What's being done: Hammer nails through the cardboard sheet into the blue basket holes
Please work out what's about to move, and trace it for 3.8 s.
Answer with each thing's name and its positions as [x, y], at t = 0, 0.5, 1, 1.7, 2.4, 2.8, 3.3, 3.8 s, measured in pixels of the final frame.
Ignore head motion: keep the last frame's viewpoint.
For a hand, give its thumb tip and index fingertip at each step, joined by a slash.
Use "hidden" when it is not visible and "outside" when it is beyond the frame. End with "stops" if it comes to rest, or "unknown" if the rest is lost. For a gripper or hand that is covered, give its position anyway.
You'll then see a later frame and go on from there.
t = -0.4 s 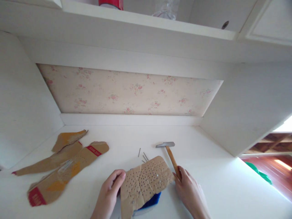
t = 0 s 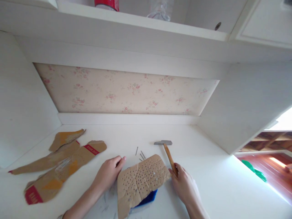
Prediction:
thin steel nail: [136, 151] hidden hidden hidden [125, 175] [126, 179] [127, 181] [129, 181]
left hand: [127, 157]/[122, 168] [137, 149]/[136, 150] [135, 148]/[131, 150] [132, 143]/[131, 145] [119, 177]/[124, 175] [121, 182]/[126, 180] [123, 183]/[128, 182] [125, 183]/[129, 183]

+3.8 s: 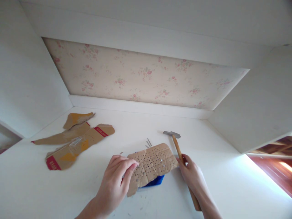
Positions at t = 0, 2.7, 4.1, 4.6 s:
left hand: [133, 165]/[138, 166] [141, 169]/[142, 167] [142, 176]/[141, 157] [142, 176]/[141, 157]

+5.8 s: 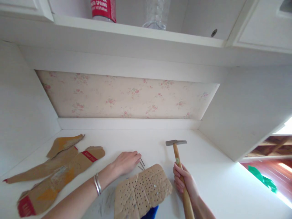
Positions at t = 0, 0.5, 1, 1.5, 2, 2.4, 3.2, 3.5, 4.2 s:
thin steel nail: [142, 165] [142, 165] [138, 162] [134, 159] [132, 181] [136, 182] [137, 185] [136, 186] [140, 187]
left hand: [139, 160]/[139, 161] [136, 161]/[140, 164] [137, 162]/[138, 164] [130, 158]/[133, 158] [127, 185]/[129, 185] [133, 188]/[136, 186] [133, 189]/[137, 186] [132, 191]/[136, 188] [136, 191]/[141, 189]

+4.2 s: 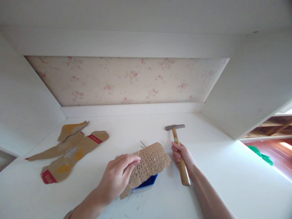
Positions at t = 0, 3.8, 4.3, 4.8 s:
left hand: [137, 163]/[141, 161] [139, 170]/[140, 157] [140, 175]/[136, 149] [133, 158]/[134, 155]

